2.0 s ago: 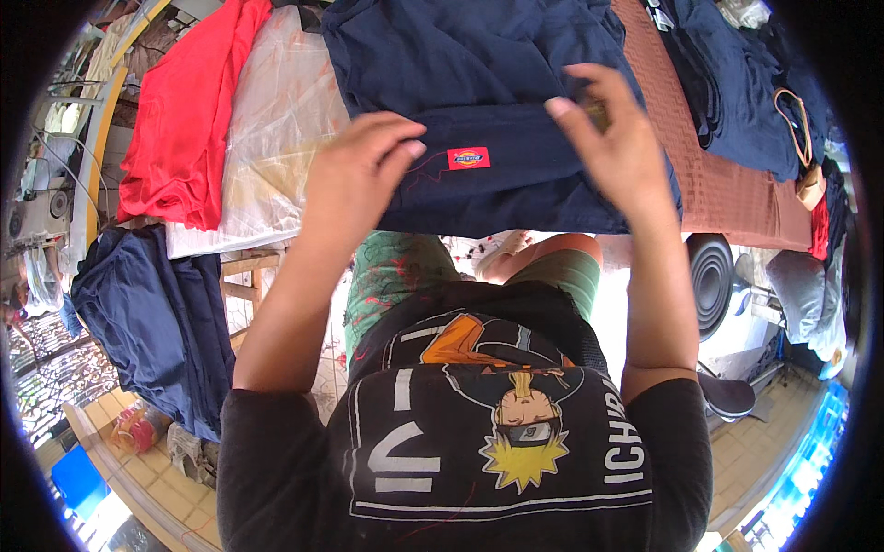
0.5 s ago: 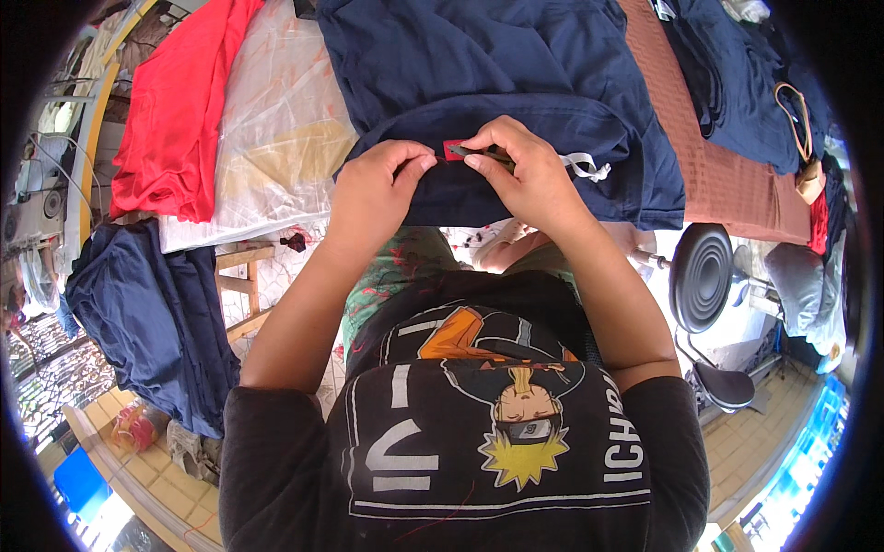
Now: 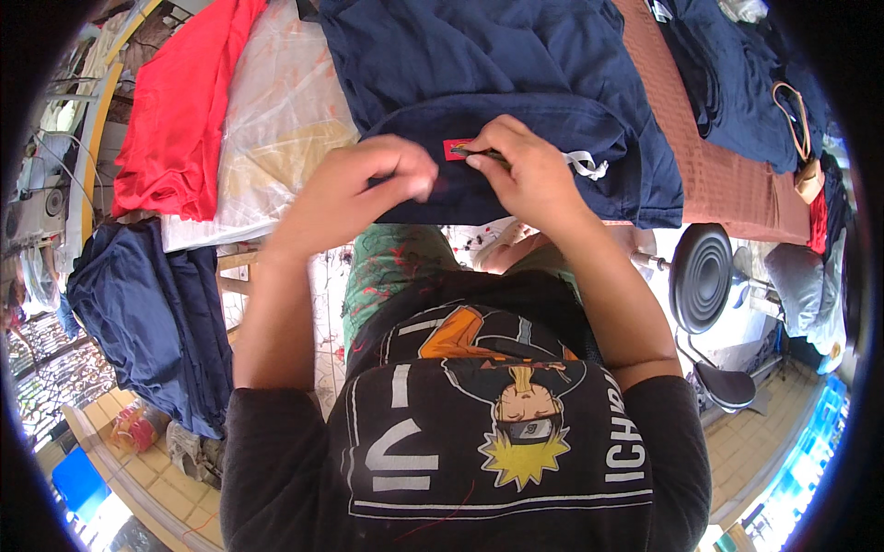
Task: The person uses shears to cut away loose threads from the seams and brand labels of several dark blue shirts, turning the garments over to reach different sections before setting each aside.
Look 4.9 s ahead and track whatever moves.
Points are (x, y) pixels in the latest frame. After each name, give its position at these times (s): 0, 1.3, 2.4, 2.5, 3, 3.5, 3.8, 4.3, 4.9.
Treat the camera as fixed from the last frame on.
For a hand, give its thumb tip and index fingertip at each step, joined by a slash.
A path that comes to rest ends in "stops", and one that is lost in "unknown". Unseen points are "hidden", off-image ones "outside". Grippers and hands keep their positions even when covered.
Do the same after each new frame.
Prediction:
navy sleeveless shirt: (497, 103) (356, 22) (379, 67) (382, 65) (391, 73) (381, 72) (385, 72) (381, 74) (376, 76)
yellow-green thread snips: (483, 156) (608, 43) (537, 150) (564, 155) (618, 179) (552, 176) (570, 173) (588, 168) (551, 176)
left hand: (414, 180)/(419, 187) (346, 124)/(336, 91) (502, 157)/(519, 120) (514, 153)/(531, 126) (493, 247)/(491, 228) (482, 174)/(512, 153) (502, 177)/(528, 165) (521, 161)/(515, 155) (515, 152)/(511, 150)
right hand: (476, 158)/(478, 146) (580, 38)/(587, 34) (517, 150)/(525, 130) (535, 150)/(535, 145) (585, 185)/(574, 182) (524, 184)/(529, 176) (536, 180)/(534, 180) (572, 175)/(579, 153) (546, 185)/(545, 166)

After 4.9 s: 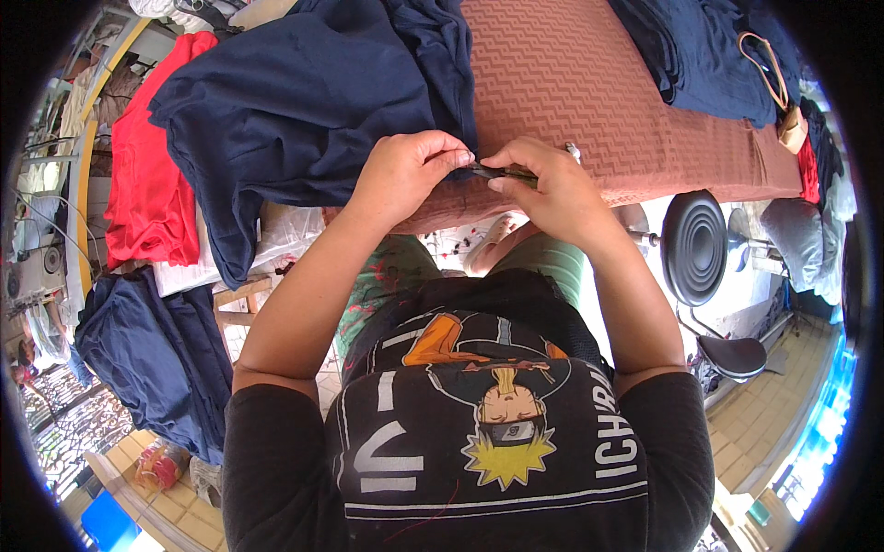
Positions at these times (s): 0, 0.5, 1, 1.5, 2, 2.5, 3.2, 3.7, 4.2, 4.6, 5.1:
navy sleeveless shirt: (318, 108) (319, 109) (318, 109) (317, 111) (316, 111) (315, 112) (311, 116) (314, 117) (308, 109) (310, 76) (312, 107)
yellow-green thread snips: (503, 172) (498, 175) (494, 178) (535, 148) (487, 167) (498, 134) (464, 173) (502, 157) (615, 78) (497, 104) (521, 90)
left hand: (464, 156)/(461, 154) (465, 150)/(464, 151) (458, 143)/(459, 146) (360, 253)/(364, 231) (439, 180)/(438, 165) (409, 134)/(424, 141) (400, 125)/(429, 136) (380, 235)/(404, 215) (459, 159)/(481, 149) (443, 100)/(445, 89) (430, 214)/(422, 176)
right hand: (499, 183)/(495, 164) (494, 185)/(493, 166) (490, 188)/(490, 167) (525, 160)/(527, 137) (483, 178)/(466, 151) (462, 136)/(482, 157) (458, 181)/(462, 162) (501, 166)/(502, 151) (592, 87)/(594, 65) (463, 103)/(469, 134) (493, 80)/(484, 106)

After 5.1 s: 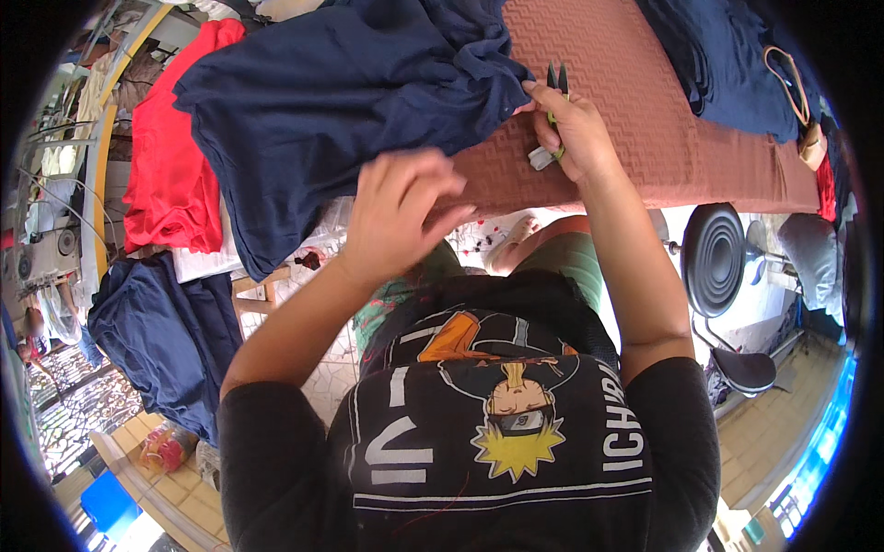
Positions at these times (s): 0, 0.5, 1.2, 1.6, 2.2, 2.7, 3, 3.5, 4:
navy sleeveless shirt: (345, 99) (348, 104) (347, 99) (366, 68) (389, 61) (375, 80) (373, 84) (377, 95) (411, 102)
yellow-green thread snips: (557, 94) (553, 96) (546, 89) (585, 118) (588, 127) (584, 127) (584, 132) (568, 161) (611, 149)
left hand: (463, 214)/(457, 174) (479, 220)/(476, 217) (451, 246)/(454, 237) (500, 117)/(500, 106) (495, 166)/(500, 154) (505, 160)/(527, 129) (494, 158)/(521, 148) (500, 154)/(499, 146) (569, 319)/(528, 253)
right hand: (530, 82)/(519, 108) (523, 92)/(517, 109) (515, 91)/(516, 108) (556, 107)/(564, 131) (553, 122)/(561, 141) (554, 113)/(533, 143) (547, 124)/(542, 151) (551, 168)/(569, 154) (584, 153)/(607, 140)

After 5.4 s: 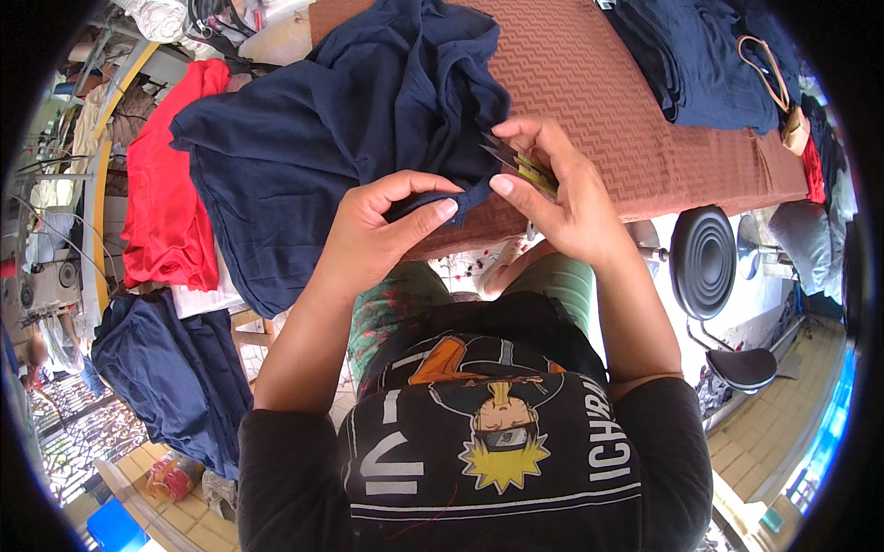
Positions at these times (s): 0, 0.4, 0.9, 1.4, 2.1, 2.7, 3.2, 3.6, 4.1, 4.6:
navy sleeveless shirt: (343, 135) (343, 133) (342, 134) (368, 131) hidden (466, 123) (466, 120) (463, 122) (466, 119) (470, 120)
yellow-green thread snips: (519, 163) (510, 200) (513, 208) (512, 101) hidden (689, 166) (572, 207) (575, 202) (512, 225) (549, 202)
left hand: (445, 207)/(453, 193) (450, 215)/(457, 199) (457, 230)/(462, 212) (407, 15)/outside unknown
right hand: (497, 177)/(504, 154) (498, 213)/(502, 189) (499, 211)/(504, 193) (483, 95)/(493, 75) unknown

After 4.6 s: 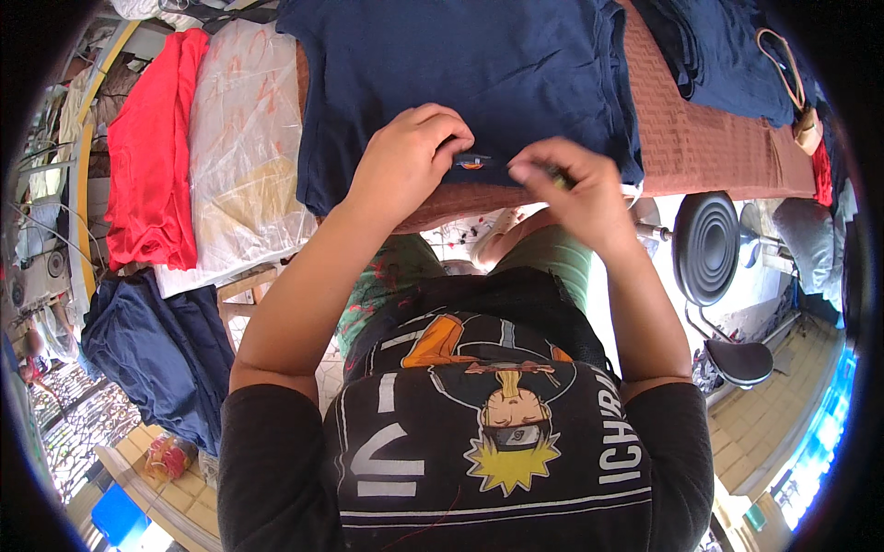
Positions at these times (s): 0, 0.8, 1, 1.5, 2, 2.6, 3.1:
navy sleeveless shirt: (467, 80) (468, 82) (465, 82) (466, 71) (468, 30) (460, 40) (465, 11)
yellow-green thread snips: (552, 174) (527, 180) (516, 177) (615, 168) (724, 169) (646, 90) hidden
left hand: (462, 142)/(462, 133) (468, 214)/(467, 207) (473, 222)/(467, 223) (422, 202)/(413, 191) (367, 158)/(386, 135) (347, 103)/(356, 82) (380, 111)/(320, 7)
right hand: (524, 173)/(524, 158) (525, 191)/(528, 166) (518, 184)/(522, 166) (579, 195)/(579, 166) (707, 172)/(702, 145) (620, 81)/(626, 79) (737, 64)/(739, 49)

